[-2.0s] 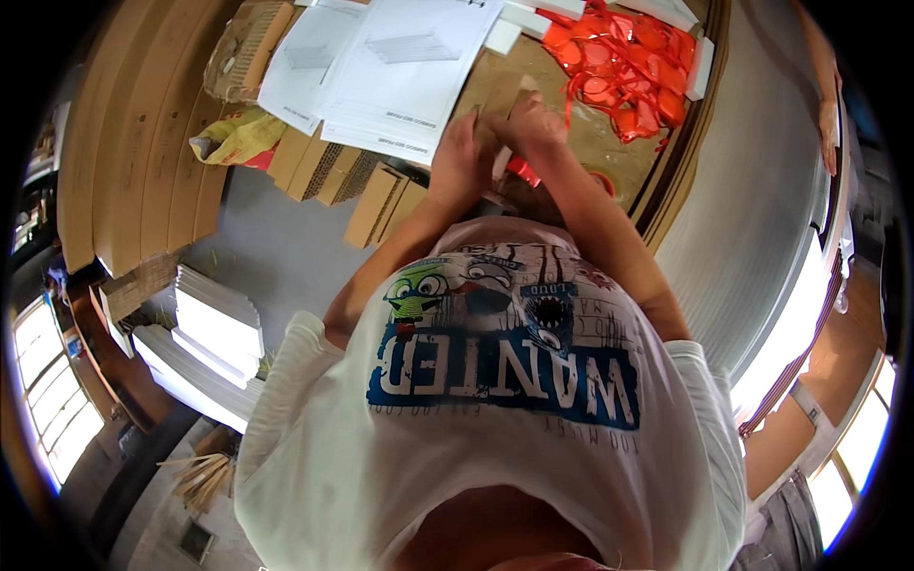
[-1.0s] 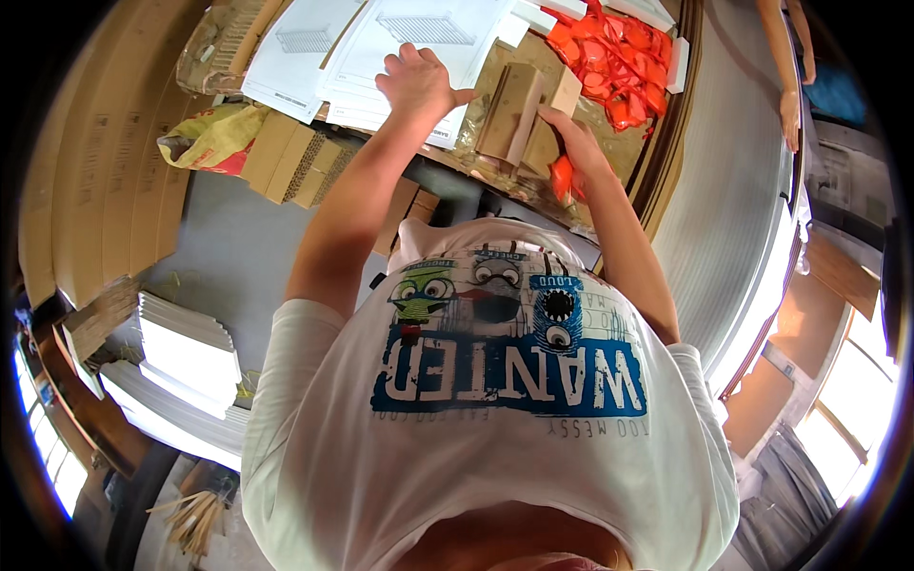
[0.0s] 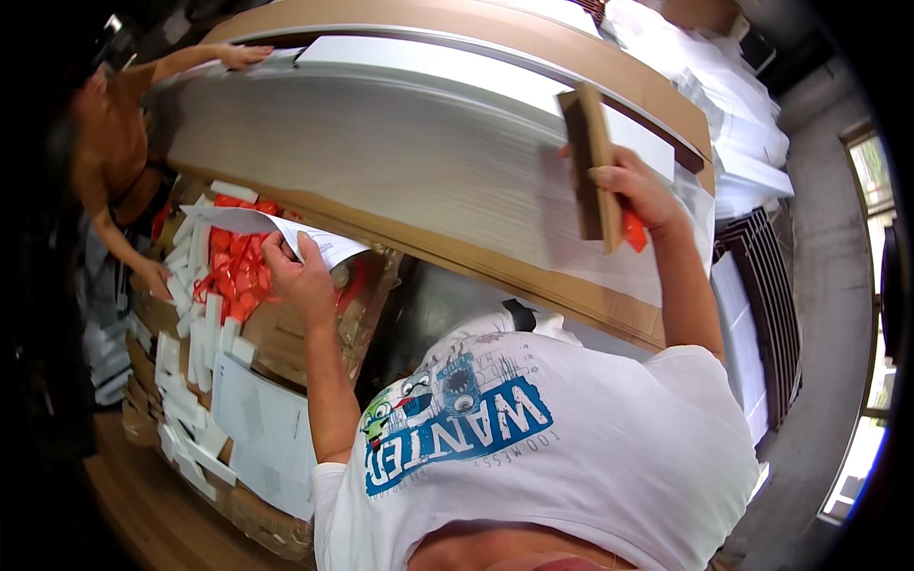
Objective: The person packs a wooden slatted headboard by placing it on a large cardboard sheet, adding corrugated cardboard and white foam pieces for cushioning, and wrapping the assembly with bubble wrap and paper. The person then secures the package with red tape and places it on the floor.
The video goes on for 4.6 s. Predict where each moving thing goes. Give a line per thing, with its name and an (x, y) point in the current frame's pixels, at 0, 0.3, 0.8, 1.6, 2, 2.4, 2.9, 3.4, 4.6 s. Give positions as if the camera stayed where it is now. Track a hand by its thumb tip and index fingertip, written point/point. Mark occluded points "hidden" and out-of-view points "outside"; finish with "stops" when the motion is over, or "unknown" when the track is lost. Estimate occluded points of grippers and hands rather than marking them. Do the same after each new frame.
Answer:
printed instruction sheet: (278, 231) (450, 210) (540, 313) (563, 309) (567, 302) (559, 306) (564, 313) (602, 335) (612, 269)
red packet with ribbon: (633, 231) (726, 245) (743, 329) (690, 176) (700, 166) (686, 151) (687, 180) (688, 190) (704, 184)
cardboard corner protector: (594, 164) (722, 189) (741, 288) (714, 183) stops
translucent foam wrap sheet: (414, 164) (414, 164) (534, 212) (495, 226) (502, 226) (505, 234) (529, 221) (543, 235) (537, 190)
left hand: (301, 235)/(289, 231) (461, 211)/(459, 191) (598, 291)/(581, 289) (595, 290)/(574, 291) (601, 291)/(583, 296) (591, 285)/(576, 293) (594, 293)/(582, 289) (584, 310)/(575, 307) (641, 271)/(625, 274)
right hand: (592, 177)/(562, 161) (722, 198)/(689, 179) (743, 297)/(720, 278) (692, 149)/(686, 158) (714, 157)/(713, 151) (682, 158)/(682, 141) (680, 184)/(684, 159) (682, 197)/(678, 184) (611, 164)/(593, 166)

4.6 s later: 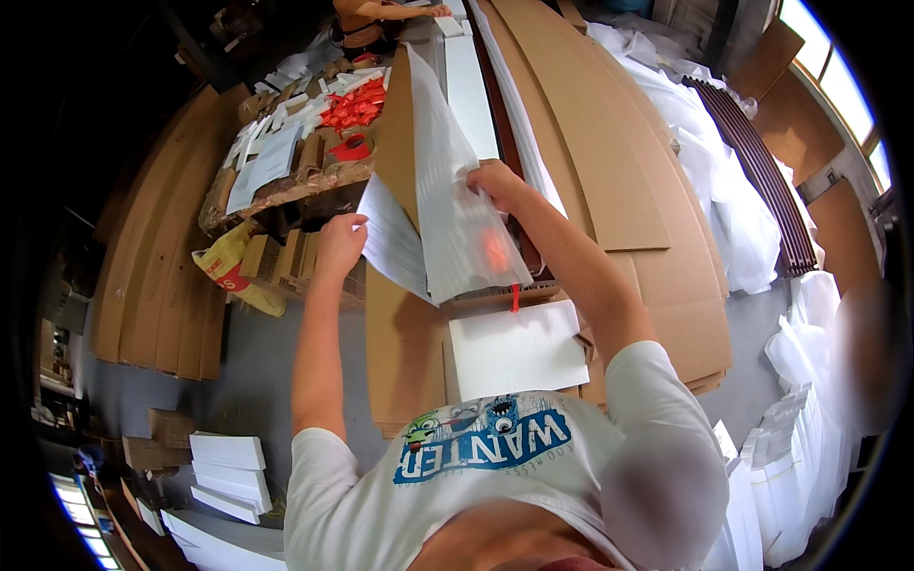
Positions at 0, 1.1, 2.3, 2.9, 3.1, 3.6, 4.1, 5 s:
printed instruction sheet: (393, 240) (387, 251) (387, 252) (387, 252) (387, 252) (388, 250) (325, 60) (443, 106)
translucent foam wrap sheet: (457, 193) (450, 189) (439, 184) (444, 187) (445, 189) (446, 181) (445, 175) (489, 190)
left hand: (369, 222)/(368, 219) (435, 272)/(426, 263) (439, 276)/(422, 255) (437, 278)/(420, 256) (438, 279)/(421, 257) (421, 263)/(412, 253) (373, 93)/(359, 64) (480, 116)/(479, 99)
right hand: (466, 181)/(460, 176) (470, 174)/(470, 181) (467, 175)/(466, 180) (466, 175)/(465, 182) (465, 177)/(464, 183) (462, 175)/(458, 180) (474, 169)/(470, 166) (535, 219)/(521, 197)

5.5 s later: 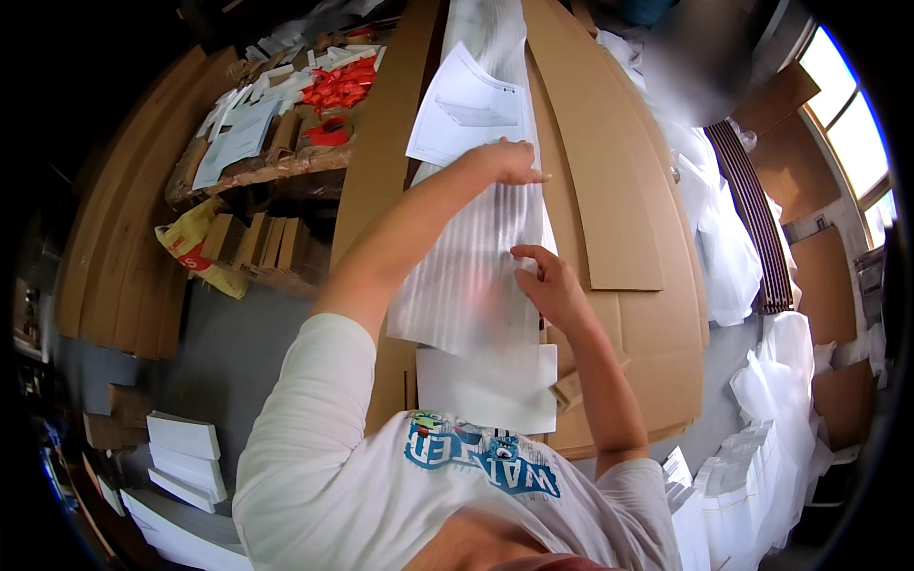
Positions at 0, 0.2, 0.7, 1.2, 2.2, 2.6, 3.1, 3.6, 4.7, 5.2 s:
translucent foam wrap sheet: (474, 236) (477, 225) (466, 224) (493, 299) (484, 338) stops
long white foam board: hidden hidden hidden hidden hidden hidden hidden hidden (234, 550) (189, 548)
left hand: (534, 158)/(523, 139) (429, 68)/(427, 73) (446, 106)/(443, 105) (425, 117)/(424, 117) (408, 349)/(396, 339) (439, 423)/(424, 387) (382, 532)/(373, 528) (363, 564)/(368, 561) (273, 570)/outside (237, 568)/(242, 558)
right hand: (525, 274)/(518, 256) (531, 283)/(525, 265) (530, 290)/(526, 271) (570, 267)/(566, 252) (602, 342)/(610, 323) (585, 397)/(589, 384) (393, 491)/(389, 490) (289, 539)/(291, 539) (256, 551)/(259, 543) (206, 542)/(200, 531)

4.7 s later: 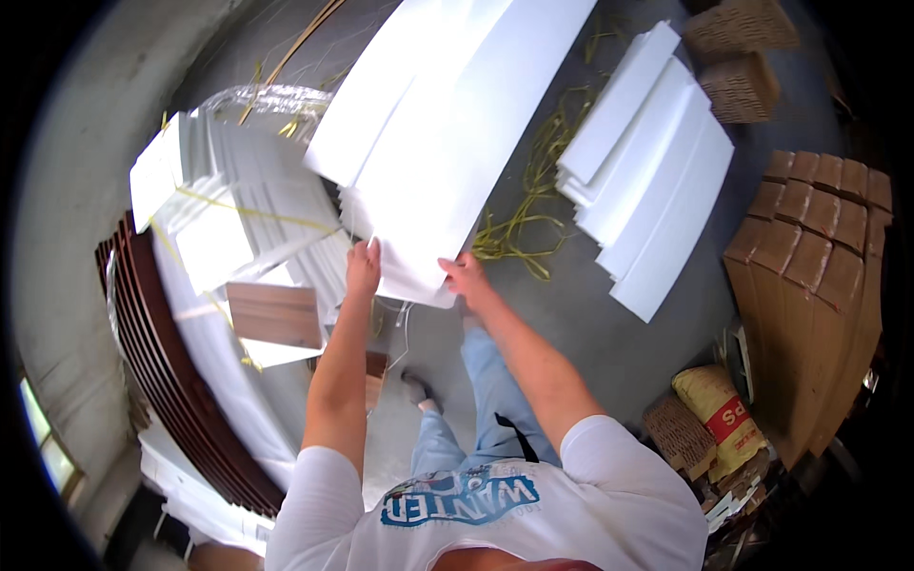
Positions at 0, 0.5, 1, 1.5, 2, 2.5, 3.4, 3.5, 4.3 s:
long white foam board: (457, 143) (573, 257) (540, 563) outside outside outside outside outside outside
left hand: (378, 244)/(369, 241) (439, 429)/(452, 396) (500, 518)/(547, 504) outside outside outside outside outside outside
right hand: (437, 263)/(447, 262) (541, 399)/(571, 363) outside outside outside outside outside outside outside

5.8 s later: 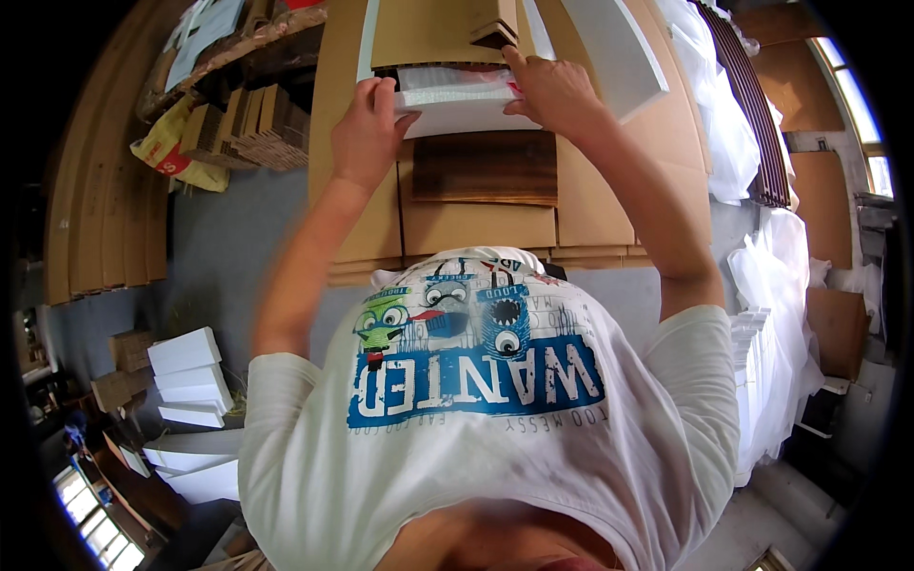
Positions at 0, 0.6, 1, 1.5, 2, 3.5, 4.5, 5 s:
long white foam board: (617, 50) (617, 50) (617, 50) (617, 50) (617, 50) (560, 53) (547, 12) outside
small white foam panel: (460, 110) (458, 106) (461, 103) (455, 86) (459, 92) (495, 88) (453, 87) (437, 86)
small dark wooden panel: (486, 168) (496, 158) (478, 145) (488, 121) (489, 117) (505, 121) (472, 118) (449, 120)
left hand: (414, 112)/(391, 88) (462, 184)/(483, 154) (435, 160)/(459, 139) (472, 116)/(494, 87) (472, 120)/(484, 86) (526, 86)/(540, 65) (548, 89)/(556, 69) (544, 93)/(558, 74)
right hand: (512, 108)/(512, 53) (519, 89)/(523, 66) (523, 82)/(514, 56) (527, 92)/(508, 52) (526, 100)/(507, 63) (523, 131)/(560, 106) (557, 60)/(552, 55) (542, 8)/(554, 7)

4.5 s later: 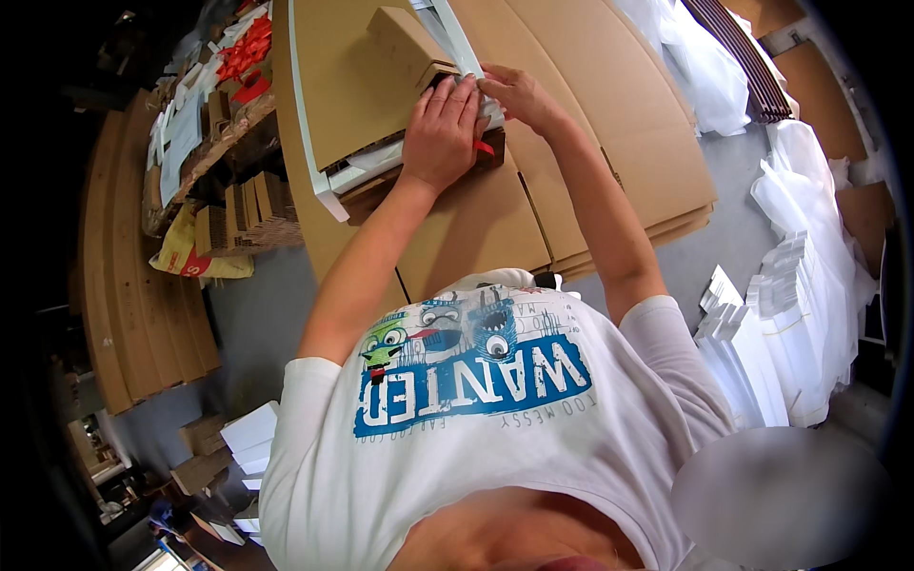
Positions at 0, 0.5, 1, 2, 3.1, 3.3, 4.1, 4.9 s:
cardboard corner protector: (414, 46) (414, 46) (410, 15) (549, 123) (491, 133) (493, 139) (493, 139) (528, 137)
long white foam board: (454, 31) outside (473, 70) stops
small dark wooden panel: (421, 174) (401, 184) (408, 184) (454, 166) (440, 168) (428, 174) (435, 170) (455, 165)
left hand: (480, 117)/(479, 94) (477, 123)/(483, 98) (484, 118)/(487, 97) (470, 120)/(487, 95) (480, 129)/(500, 106) (478, 128)/(497, 107) (476, 126)/(497, 103) (480, 122)/(502, 99)
right hand: (481, 80)/(478, 73) (441, 35)/(457, 25) (422, 41)/(436, 7) (529, 151)/(542, 118) (502, 154)/(492, 125) (496, 174)/(502, 151) (488, 160)/(502, 126) (669, 150)/(682, 147)

